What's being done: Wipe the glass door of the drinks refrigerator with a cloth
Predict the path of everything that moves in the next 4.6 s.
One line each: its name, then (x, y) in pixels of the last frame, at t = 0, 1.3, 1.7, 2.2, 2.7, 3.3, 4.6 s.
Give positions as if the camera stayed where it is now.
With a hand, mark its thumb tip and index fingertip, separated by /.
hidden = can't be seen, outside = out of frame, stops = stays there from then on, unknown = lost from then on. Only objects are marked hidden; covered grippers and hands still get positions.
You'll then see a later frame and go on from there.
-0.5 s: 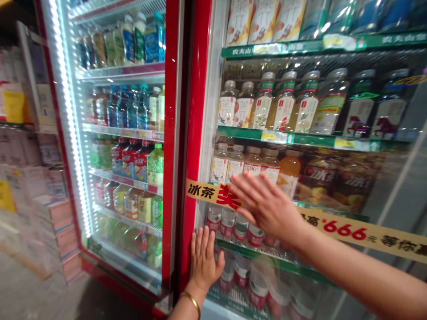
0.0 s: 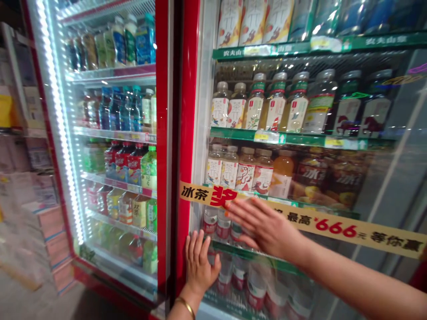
small white cloth: hidden (309, 258) (360, 261) (355, 249) (372, 237) (353, 230) (320, 242)
left hand: (214, 251)/(208, 237) (222, 244)/(221, 229) (221, 245)/(220, 231) (222, 244)/(220, 230) (224, 244)/(222, 231) stops
right hand: (243, 234)/(232, 209) (277, 260)/(305, 246) (326, 255)/(378, 254) (322, 243)/(375, 241) (336, 232)/(395, 228) (320, 227)/(369, 218) (288, 239)/(318, 225)

